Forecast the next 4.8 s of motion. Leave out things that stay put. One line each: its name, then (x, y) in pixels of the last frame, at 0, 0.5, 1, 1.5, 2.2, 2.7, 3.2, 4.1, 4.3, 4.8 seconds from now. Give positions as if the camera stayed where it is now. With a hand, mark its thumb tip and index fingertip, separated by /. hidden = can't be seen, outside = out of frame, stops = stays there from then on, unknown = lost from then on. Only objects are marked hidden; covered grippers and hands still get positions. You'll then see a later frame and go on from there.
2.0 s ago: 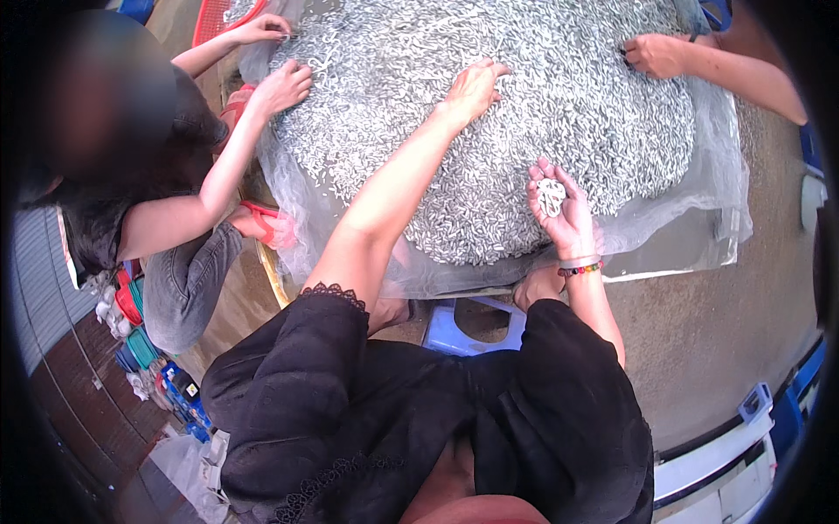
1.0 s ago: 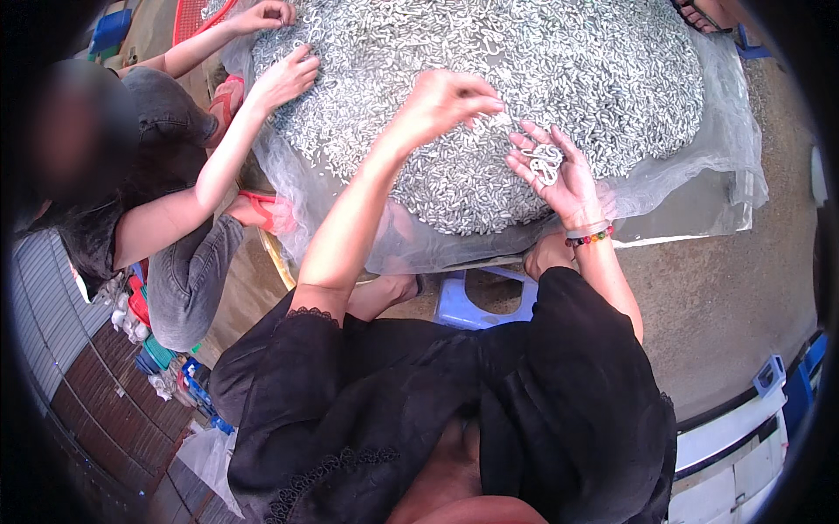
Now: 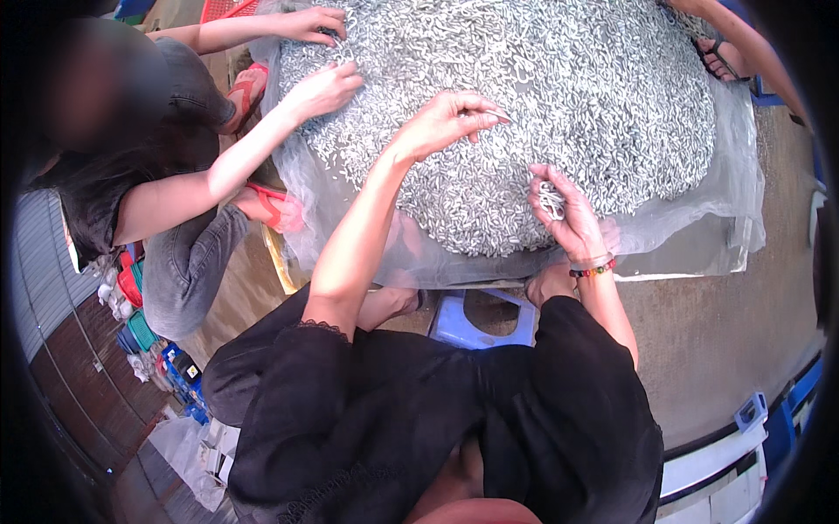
bunch of small white fish: (552, 200) (553, 196) (553, 207) (560, 203) (560, 202) (576, 199) (571, 203) (586, 213) (593, 209) (622, 220)
left hand: (497, 129)/(504, 118) (486, 151)/(495, 138) (494, 115)/(489, 109) (496, 128)/(486, 115) (490, 115)/(484, 105) (587, 116)/(586, 105) (535, 82)/(539, 69) (529, 95)/(521, 78) (536, 110)/(530, 100) (518, 121)/(514, 109)
right hand: (557, 169)/(534, 171) (556, 168)/(540, 172) (556, 171)/(538, 192) (558, 169)/(555, 185) (572, 173)/(552, 186) (592, 166)/(574, 179) (595, 177)/(574, 175) (600, 183)/(588, 185) (604, 186)/(593, 187) (642, 188)/(633, 212)

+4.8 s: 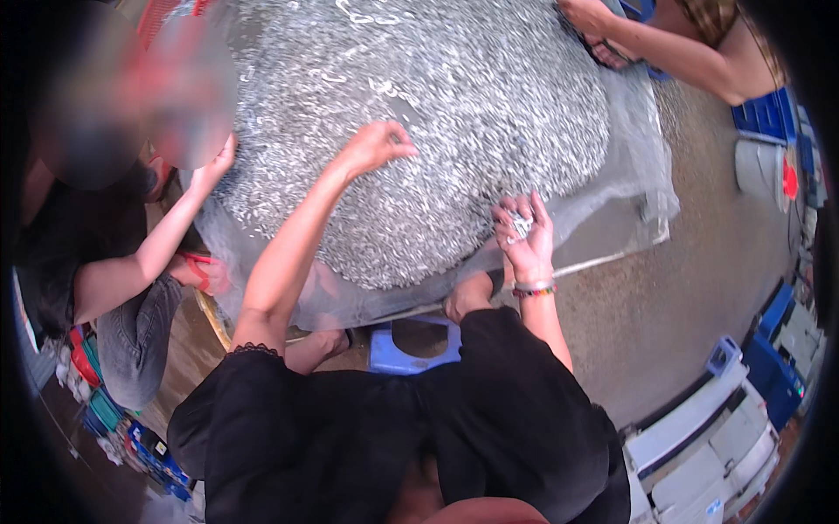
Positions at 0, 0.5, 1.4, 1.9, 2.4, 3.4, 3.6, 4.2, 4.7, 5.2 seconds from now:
bunch of small white fish: (520, 227) (498, 225) hidden hidden hidden hidden hidden hidden hidden hidden
bunch of small white fish: hidden hidden hidden hidden hidden hidden (437, 192) (449, 184) (449, 200) (485, 209)
left hand: (409, 155)/(404, 144) (494, 205)/(504, 192) outside (432, 79)/(455, 55) (405, 183)/(408, 170) (395, 188)/(395, 172) (408, 185)/(410, 171) (420, 186)/(432, 176) (431, 194)/(434, 174) (432, 178)/(432, 167)
right hand: (536, 192)/(529, 217) (510, 191)/(489, 182) (582, 181)/(563, 158) (591, 175)/(570, 151) (514, 174)/(512, 155) (436, 204)/(434, 200) (444, 191)/(433, 191) (452, 180)/(448, 177) (448, 184)/(450, 185) (488, 182)/(471, 180)

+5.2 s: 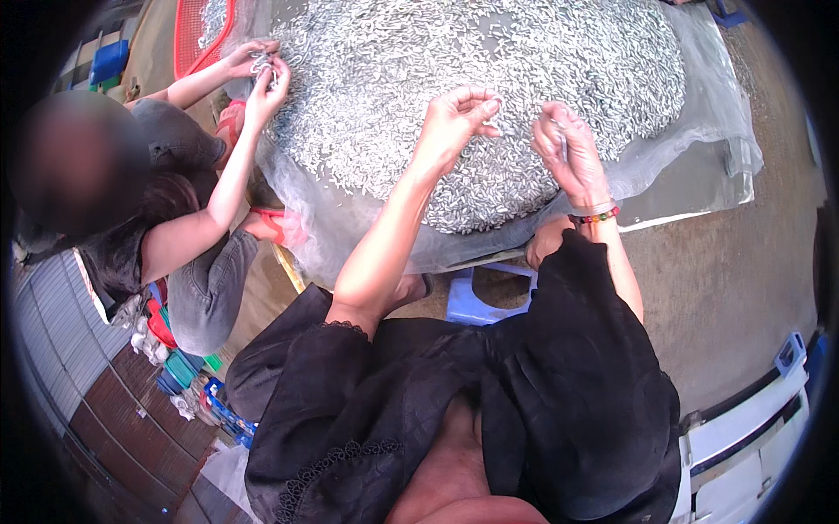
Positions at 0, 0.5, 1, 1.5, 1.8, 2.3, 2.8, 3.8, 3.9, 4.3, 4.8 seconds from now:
bunch of small white fish: (560, 141) (530, 144) (544, 143) (558, 135) (499, 125) (526, 125) (534, 128) (551, 134) stops
left hand: (502, 112)/(501, 102) (505, 116)/(505, 109) (515, 125)/(514, 121) (426, 116)/(433, 98) (472, 143)/(458, 131) (470, 134)/(461, 130) (476, 131)/(462, 117) (510, 120)/(515, 131) (513, 132)/(516, 146) (515, 144)/(517, 159) (511, 142)/(502, 151)
right hand: (560, 113)/(542, 111) (524, 126)/(511, 124) (543, 120)/(538, 119) (565, 122)/(549, 111) (491, 127)/(500, 121) (503, 128)/(506, 131) (527, 131)/(522, 120) (523, 131)/(521, 130) (523, 134)/(521, 130) (528, 144)/(525, 139) (522, 155)/(514, 127)

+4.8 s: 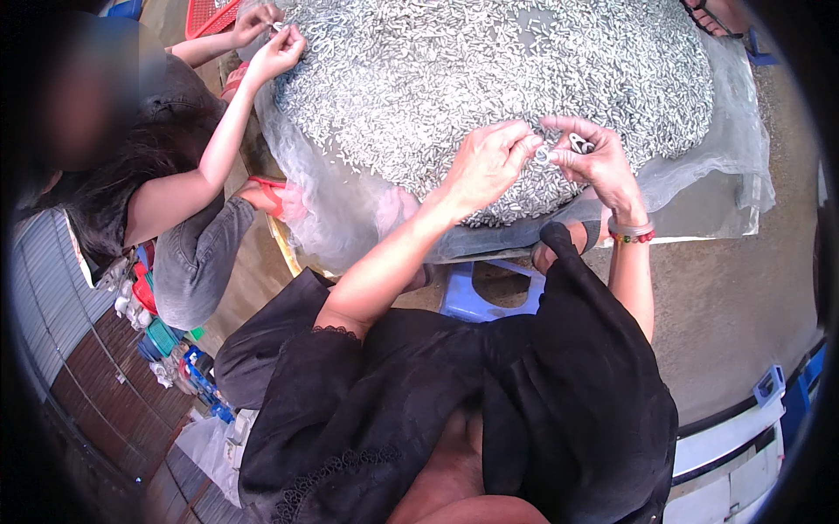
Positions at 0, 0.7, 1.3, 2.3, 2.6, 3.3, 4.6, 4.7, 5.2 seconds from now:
bunch of small white fish: (579, 144) (569, 149) (564, 168) hidden hidden (578, 158) (599, 149) (604, 159) (607, 156)
left hand: (541, 142)/(528, 149) (510, 126)/(517, 149) (520, 147)/(532, 166) (533, 149)/(542, 156) (537, 141)/(545, 157) (434, 92)/(437, 96) (523, 50)/(512, 35) (497, 48)/(490, 32) (499, 43)/(508, 38)
right hand: (549, 157)/(543, 127) (533, 157)/(537, 105) (536, 177)/(535, 132) (561, 143)/(557, 144) (565, 149)/(567, 141) (579, 131)/(576, 145) (605, 119)/(582, 108) (605, 131)/(589, 114) (607, 121)/(588, 126)

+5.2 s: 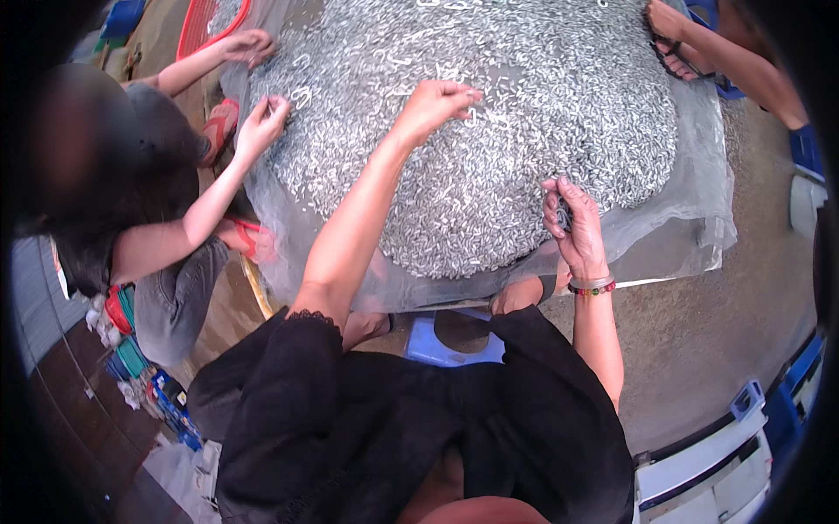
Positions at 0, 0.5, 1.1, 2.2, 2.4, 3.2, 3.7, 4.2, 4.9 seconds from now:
bunch of small white fish: (564, 216) (561, 203) (557, 190) (547, 217) (550, 223) (574, 218) (576, 221) (575, 225) (599, 240)
left hand: (469, 101)/(479, 95) (475, 122)/(466, 120) (529, 129)/(536, 121) (523, 196)/(524, 184) (515, 119)/(510, 93) (491, 137)/(493, 127) (481, 136)/(483, 129) (476, 127)/(463, 97) (531, 152)/(541, 130)
right hand: (567, 182)/(548, 188) (510, 129)/(514, 126) (557, 163)/(551, 154) (563, 190)/(538, 185) (561, 198)/(546, 202) (596, 190)/(572, 193) (591, 193)/(574, 195) (588, 196)/(578, 207) (612, 212)/(604, 227)

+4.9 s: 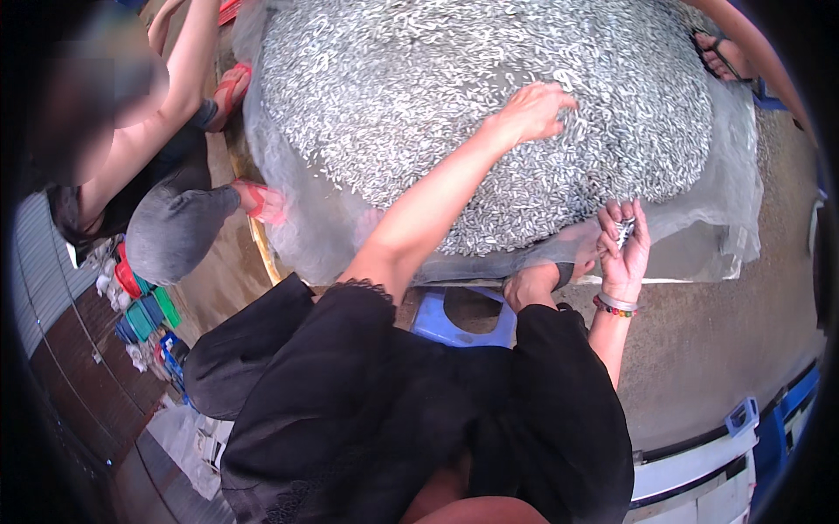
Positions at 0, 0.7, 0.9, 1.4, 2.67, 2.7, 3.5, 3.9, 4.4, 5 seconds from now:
bunch of small white fish: (624, 232) (583, 195) (588, 195) (619, 206) (586, 187) (591, 187) (578, 217) (578, 198) (578, 175) (570, 172)
few curled white fish: hidden hidden hidden hidden hidden hidden hidden (407, 115) (469, 142) (525, 172)
left hand: (559, 132)/(571, 110) (496, 131)/(506, 120) (531, 178)/(533, 162) (548, 179)/(553, 186) (473, 161)/(466, 154) (474, 162)/(468, 155) (494, 134)/(485, 121) (399, 118)/(393, 110) (458, 107)/(448, 102) (508, 131)/(540, 134)
right hand: (639, 203)/(630, 218) (573, 193)/(581, 187) (568, 188)/(574, 183) (597, 192)/(602, 196) (567, 182)/(563, 173) (568, 183)/(564, 174) (580, 182)/(574, 197) (527, 136)/(530, 129) (558, 161)/(557, 167) (549, 166)/(554, 150)

